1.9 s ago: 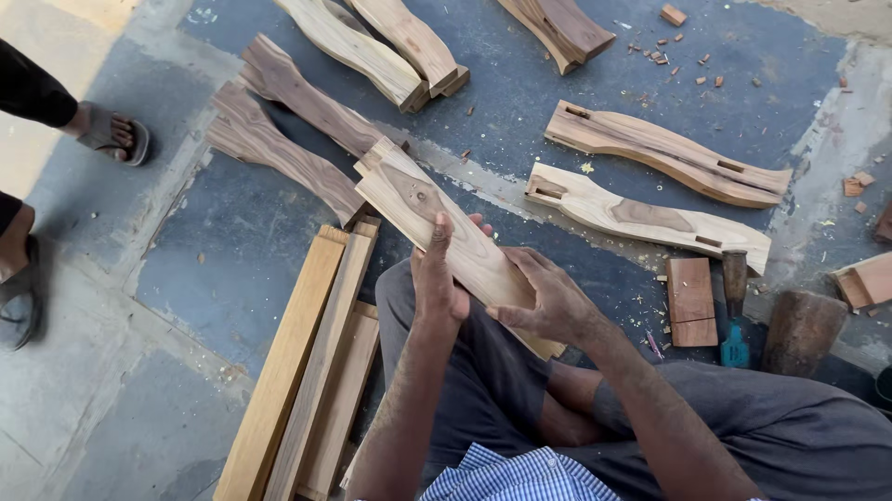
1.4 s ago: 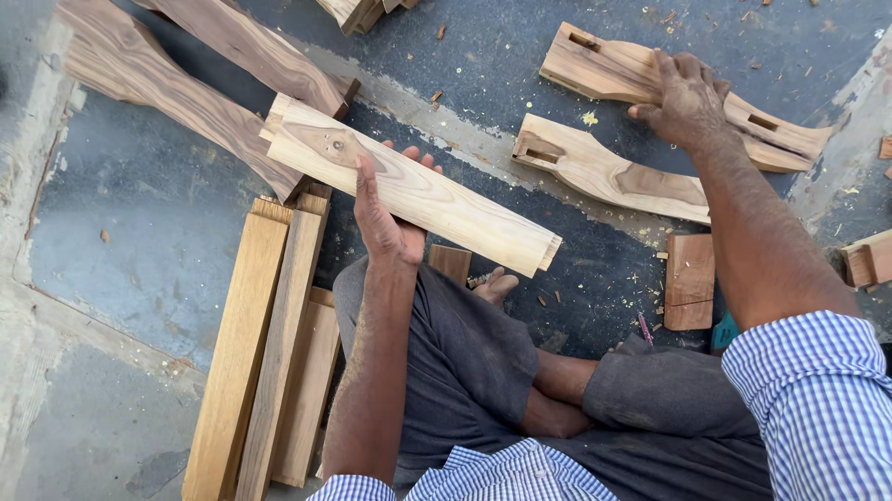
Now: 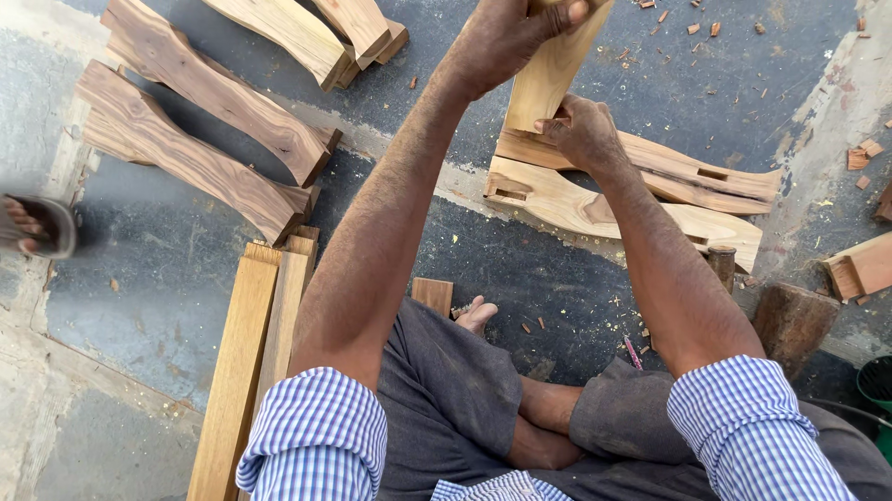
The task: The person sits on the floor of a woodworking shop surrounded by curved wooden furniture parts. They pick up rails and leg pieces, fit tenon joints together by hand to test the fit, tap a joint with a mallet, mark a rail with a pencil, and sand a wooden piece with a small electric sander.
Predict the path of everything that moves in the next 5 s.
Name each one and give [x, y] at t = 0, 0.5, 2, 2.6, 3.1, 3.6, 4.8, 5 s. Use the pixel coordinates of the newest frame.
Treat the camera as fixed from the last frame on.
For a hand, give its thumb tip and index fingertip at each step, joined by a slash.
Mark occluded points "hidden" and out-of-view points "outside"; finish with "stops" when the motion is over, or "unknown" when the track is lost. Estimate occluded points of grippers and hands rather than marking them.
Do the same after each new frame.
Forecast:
pale straight wooden rail with tenons: [560, 49] [562, 58] [607, 47] [570, 53] [527, 140] [558, 110] [579, 139] [576, 139]
brown curved leg with dark streak and mortises: [648, 164] [640, 166] [592, 159] [578, 202] stops
pale curved leg with brown patch and mortises: [613, 212] [613, 212] [613, 212] [613, 212] [613, 212] [624, 223] [629, 222] [640, 221]
left hand: [579, 17]/outside [577, 57]/[572, 10] [484, 146]/[483, 87] [449, 106]/[465, 116] [508, 125]/[530, 85] [536, 152]/[536, 100] [489, 221]/[494, 176] [505, 213]/[499, 180]
right hand: [534, 126]/[545, 105] [530, 130]/[542, 112] [495, 138]/[505, 124] [540, 75]/[569, 56] [530, 179]/[539, 117] [486, 207]/[498, 188] [511, 238]/[525, 189] [528, 253]/[553, 180]

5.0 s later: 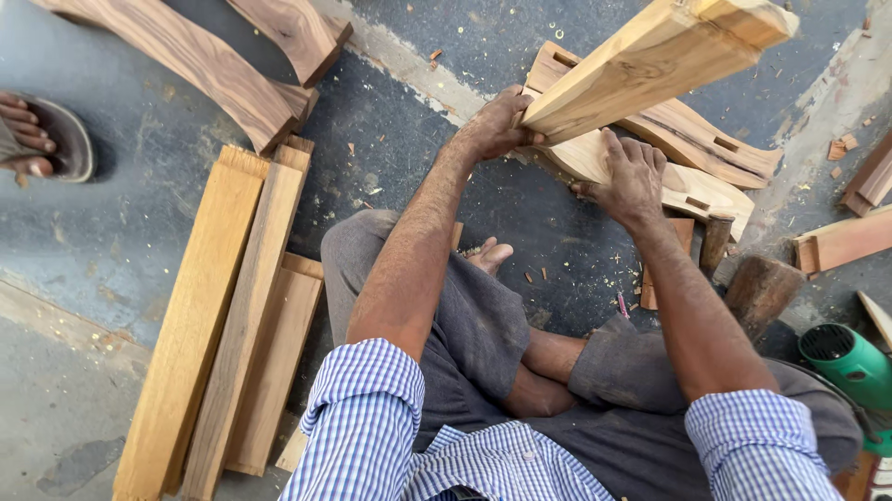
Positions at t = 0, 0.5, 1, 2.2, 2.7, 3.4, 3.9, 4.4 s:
pale straight wooden rail with tenons: [644, 70] [539, 53] [539, 51] [537, 58] [539, 60] [540, 55] [543, 67] [508, 66]
pale curved leg with brown patch and mortises: [655, 178] [621, 187] [627, 179] [628, 179] [631, 176] [630, 177] [626, 172] [624, 165]
left hand: [550, 141]/[545, 107] [534, 101]/[522, 112] [531, 87]/[518, 102] [528, 90]/[518, 100] [530, 88]/[520, 101] [531, 89]/[519, 99] [530, 125]/[513, 106] [508, 129]/[502, 116]
right hand: [563, 189]/[604, 114] [570, 183]/[566, 154] [570, 171]/[570, 152] [574, 171]/[574, 151] [576, 172]/[576, 149] [573, 171]/[575, 148] [564, 187]/[585, 139] [545, 179]/[576, 131]

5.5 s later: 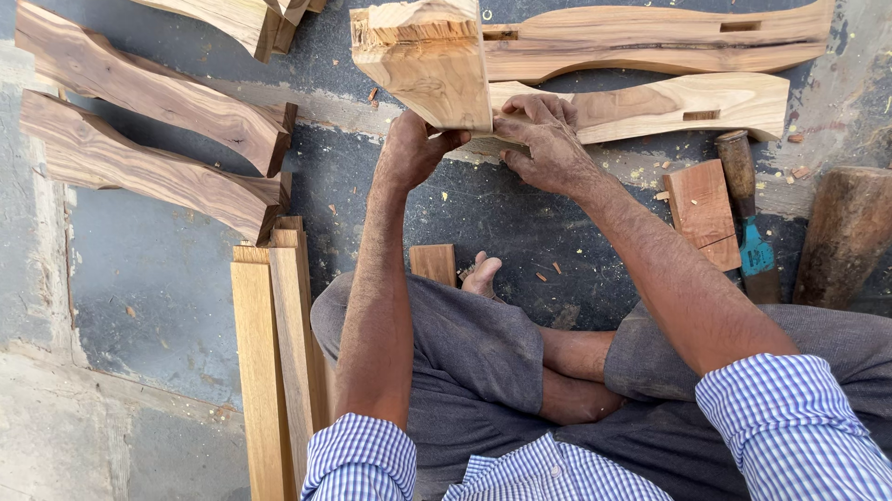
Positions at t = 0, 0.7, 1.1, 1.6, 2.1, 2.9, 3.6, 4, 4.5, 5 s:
pale straight wooden rail with tenons: [435, 72] [425, 88] [217, 76] [353, 126] [368, 99] [485, 118] [495, 99] [504, 87] [487, 108] [479, 108]
left hand: [472, 133]/[457, 113] [467, 134]/[457, 109] [354, 170]/[360, 159] [398, 173]/[399, 183] [353, 143]/[341, 111] [478, 55]/[445, 28] [492, 47]/[464, 36] [501, 37]/[479, 27] [488, 59]/[475, 41] [475, 65]/[459, 36]
right hand: [506, 163]/[490, 128] [499, 155]/[487, 118] [492, 156]/[489, 124] outside outside [485, 153]/[510, 117] [492, 142]/[515, 107] [498, 139]/[521, 101] [491, 154]/[514, 117] [484, 157]/[508, 123]

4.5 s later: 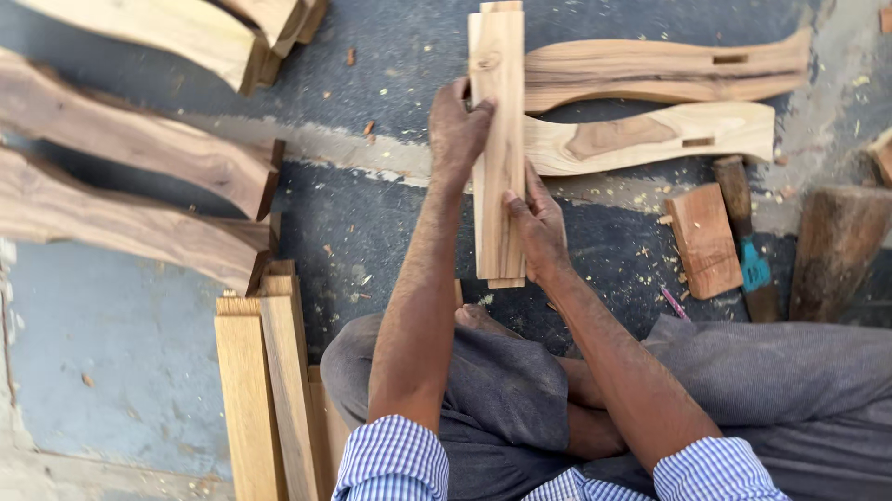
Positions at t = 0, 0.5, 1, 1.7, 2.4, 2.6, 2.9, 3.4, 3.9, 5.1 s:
pale straight wooden rail with tenons: [498, 145] [510, 141] [506, 142] [581, 204] [483, 164] [501, 163] [469, 148] [585, 200] [604, 188] hidden
left hand: [497, 97]/[481, 79] [485, 104]/[464, 75] [487, 100]/[463, 62] [492, 119]/[489, 45] [488, 123]/[462, 68] [501, 131]/[475, 74] [486, 129]/[465, 96] [552, 183]/[559, 169] [556, 183]/[573, 156] unknown
right hand: [507, 191]/[524, 154] [499, 195]/[517, 159] [498, 194]/[518, 159] [574, 185]/[554, 147] [534, 164]/[536, 120] [514, 167]/[522, 121] [521, 144]/[517, 112] [577, 118]/[558, 93] [610, 127]/[599, 80] [518, 110]/[550, 19]

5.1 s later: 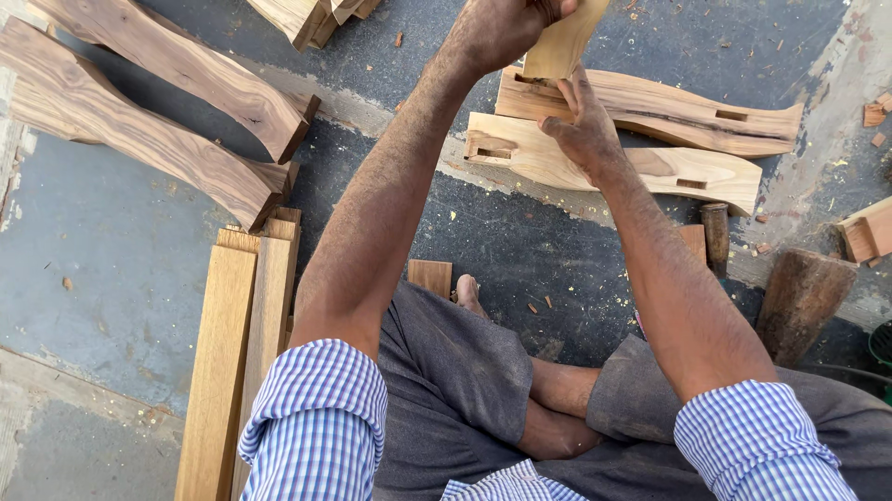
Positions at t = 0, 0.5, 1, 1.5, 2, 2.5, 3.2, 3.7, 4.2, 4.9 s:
pale straight wooden rail with tenons: hidden hidden [542, 45] outside [547, 36] [547, 36] [547, 36] [536, 52] [554, 26] [657, 213]
brown curved leg with dark streak and mortises: [648, 111] [649, 111] [644, 110] [624, 103] [614, 102] [634, 137] stops
right hand: [534, 122]/[577, 50] [535, 119]/[549, 72] [535, 118]/[554, 71] [546, 110]/[554, 62] [557, 106]/[562, 63] [603, 110]/[604, 82] [576, 109]/[587, 83] [541, 81]/[550, 57] [550, 70]/[559, 46] outside

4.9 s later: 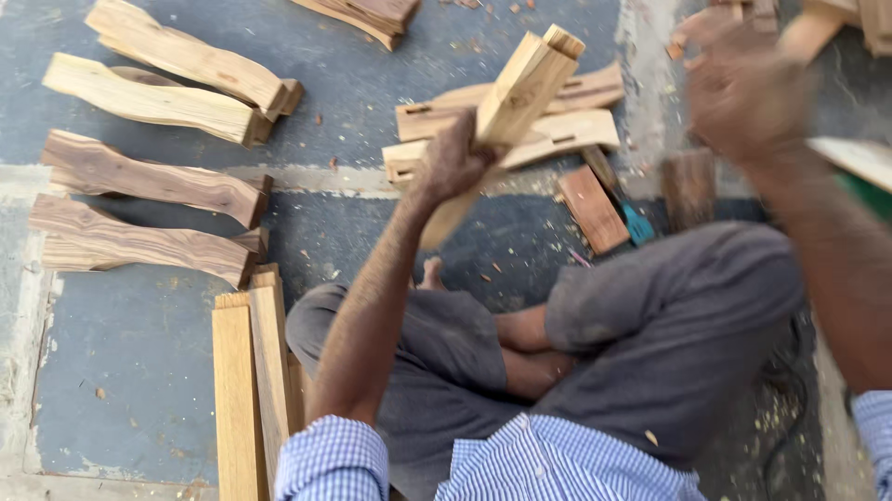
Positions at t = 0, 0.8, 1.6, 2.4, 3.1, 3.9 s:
pale straight wooden rail with tenons: [499, 132] [467, 247] stops
chisel with wooden handle and teal blade: [620, 199] [616, 209] [625, 156] [615, 167] [611, 185] [541, 172]
dark wooden club mallet: [689, 188] [689, 188] [704, 217] [710, 239] [715, 259] [682, 194]
left hand: [494, 147]/[479, 128] [507, 199]/[488, 179] [644, 165]/[626, 162] [638, 179]/[627, 164] [622, 203]/[616, 186] [566, 173]/[550, 173]
right hand: [673, 90]/[658, 68] [622, 225]/[627, 223] [679, 253]/[698, 246] [672, 325]/[658, 313] [657, 287]/[670, 262] [672, 248]/[709, 171]

